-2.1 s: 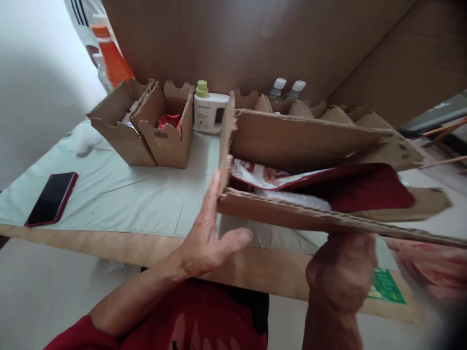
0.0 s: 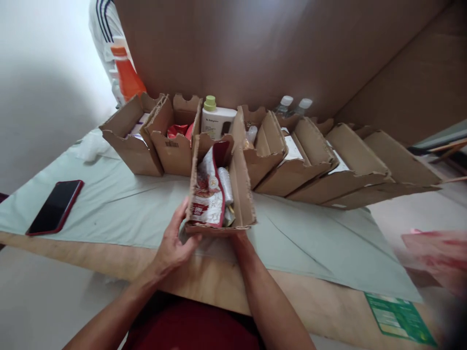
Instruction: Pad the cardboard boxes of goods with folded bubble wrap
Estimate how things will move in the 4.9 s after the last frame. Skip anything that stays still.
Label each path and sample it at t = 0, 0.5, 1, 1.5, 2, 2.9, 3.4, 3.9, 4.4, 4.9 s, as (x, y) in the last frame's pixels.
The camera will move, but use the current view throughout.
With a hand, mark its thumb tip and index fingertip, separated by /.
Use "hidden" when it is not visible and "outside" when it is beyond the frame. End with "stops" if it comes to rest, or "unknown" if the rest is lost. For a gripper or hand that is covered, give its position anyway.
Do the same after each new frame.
cardboard box with maroon and white pouch: (219, 190) (216, 161) (213, 136) stops
cardboard box with red snack bags: (175, 136) (175, 136) (175, 136) (175, 144) (180, 217) (199, 229) (258, 197) (253, 191) stops
wide bubble wrap sheet: (92, 146) (92, 146) (92, 146) (92, 146) (92, 146) (92, 146) (92, 146) (92, 146) (96, 140) (106, 198)
left hand: (197, 231)/(186, 201) (199, 189)/(193, 180) (190, 185)/(191, 177) (170, 158)/(171, 156) (113, 258)/(109, 231) (152, 226)/(156, 217) (207, 228)/(202, 206) (176, 220)/(177, 201) (105, 146)/(100, 142) (109, 190)/(104, 196)

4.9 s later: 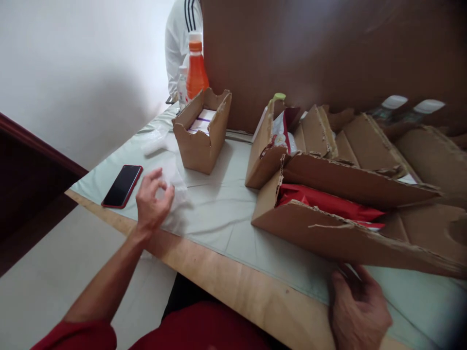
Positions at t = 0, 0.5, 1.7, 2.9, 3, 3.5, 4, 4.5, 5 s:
wide bubble wrap sheet: (171, 193) (271, 275) (278, 303) (284, 304) (283, 295) (276, 283) (276, 291) (243, 261) (240, 260)
left hand: (171, 184)/(167, 189) (239, 282)/(227, 283) (232, 263)/(231, 229) outside/(256, 283) (240, 303)/(248, 274) (230, 264)/(234, 244) (234, 255)/(235, 254) (224, 219)/(229, 203) (227, 313)/(243, 295)
right hand: (329, 267)/(350, 259) (308, 299)/(302, 272) outside/(336, 326) outside/(314, 332) (329, 342)/(317, 321) (308, 294)/(320, 282) (310, 292)/(309, 294) (265, 297)/(263, 264) (261, 287)/(256, 260)

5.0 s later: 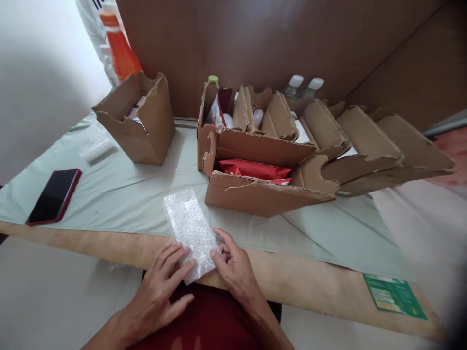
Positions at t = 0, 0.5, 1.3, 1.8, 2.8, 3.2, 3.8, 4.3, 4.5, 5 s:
cardboard box with red snack bags: (263, 175) (263, 175) (263, 175) (263, 175) (263, 175) (263, 175) (264, 186) (264, 178) (257, 171) (260, 174)
wide bubble wrap sheet: (191, 233) (196, 225) (193, 219) (192, 220) (204, 248) (295, 124) (248, 156) (230, 168) (225, 171) (156, 192)
left hand: (185, 282)/(195, 261) (184, 257)/(194, 248) (184, 234)/(187, 226) (179, 237)/(184, 229) (199, 260)/(197, 224) (219, 199)/(222, 169) (214, 197)/(221, 193) (216, 193)/(220, 191) (213, 195)/(213, 179) (227, 202)/(215, 168)
right hand: (213, 250)/(209, 230) (219, 276)/(217, 237) (209, 253)/(197, 244) (203, 237)/(199, 228) (215, 259)/(209, 240) (333, 168)/(311, 158) (221, 174)/(223, 180) (222, 178)/(221, 185) (232, 170)/(229, 169) (291, 212)/(297, 199)

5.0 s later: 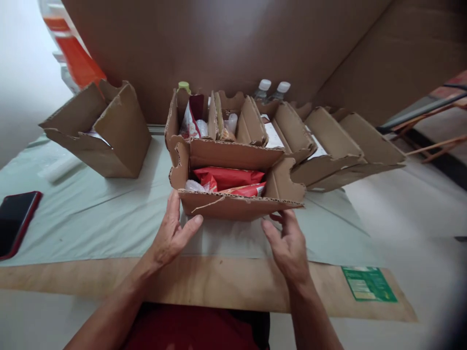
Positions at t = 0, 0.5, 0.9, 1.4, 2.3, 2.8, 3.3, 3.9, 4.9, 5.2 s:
cardboard box with red snack bags: (233, 182) (219, 182) (207, 187) (152, 206) (106, 196) (117, 177) (137, 132) stops
cardboard box with white and purple packs: (101, 130) (101, 130) (101, 130) (101, 130) (101, 130) (101, 130) (101, 130) (72, 140) (118, 215) (198, 190)
left hand: (200, 216)/(186, 180) (173, 239)/(162, 186) (156, 251)/(146, 190) (103, 267)/(99, 221) (149, 295)/(110, 263) (165, 259)/(135, 228) (166, 195)/(158, 176) (78, 166)/(84, 168) (57, 236)/(79, 209) (150, 207)/(149, 186)
right hand: (265, 218)/(272, 204) (273, 228)/(272, 201) (273, 236)/(271, 208) (209, 227)/(213, 201) (163, 185)/(164, 167) (164, 195)/(165, 176) (182, 185)/(178, 180) (175, 187)/(169, 189) (191, 228)/(189, 207) (252, 199)/(240, 188)

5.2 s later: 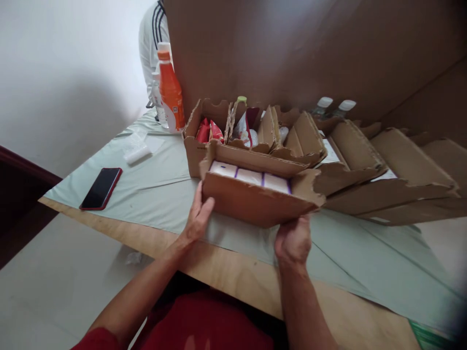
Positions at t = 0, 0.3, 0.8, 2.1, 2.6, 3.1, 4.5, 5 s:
cardboard box with white and purple packs: (255, 189) (269, 185) (264, 187) stops
long narrow bubble wrap strip: (137, 155) (137, 155) (137, 150) (188, 212) (192, 217) (249, 244) (252, 247) (219, 233)
left hand: (206, 197)/(203, 180) (212, 206)/(212, 192) (141, 158)/(138, 150) (217, 293)/(230, 274) (196, 250)/(201, 245) (233, 263)/(242, 257) (226, 261)/(228, 241) (200, 222)/(201, 205)
right hand: (302, 209)/(288, 198) (304, 221)/(298, 217) (295, 217)/(289, 215) (232, 237)/(228, 228) (226, 241)/(226, 245) (312, 246)/(311, 240) (284, 254)/(287, 243) (245, 242)/(240, 233)

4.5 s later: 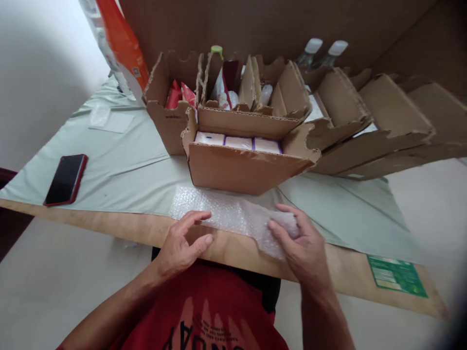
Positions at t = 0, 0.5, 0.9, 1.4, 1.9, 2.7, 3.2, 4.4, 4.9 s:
cardboard box with white and purple packs: (244, 154) (244, 154) (244, 154) (244, 154) (244, 154) (244, 154) (244, 154) (240, 160) (276, 166)
long narrow bubble wrap strip: (233, 218) (201, 208) (202, 206) (208, 208) (204, 209) (243, 146) (241, 141) (237, 151) (237, 151)
left hand: (209, 234)/(210, 216) (181, 201)/(182, 183) (179, 199)/(179, 184) (187, 202)/(193, 198) (178, 199)/(178, 202) (202, 134)/(205, 139) (211, 118)/(206, 114) (198, 175)/(188, 150) (202, 196)/(184, 149)
right hand: (266, 219)/(270, 208) (227, 213)/(223, 206) (221, 211)/(216, 203) (227, 210)/(225, 202) (225, 206)/(229, 209) (284, 143)/(287, 147) (282, 133)/(291, 132) (276, 179)/(280, 159) (317, 206)/(325, 177)

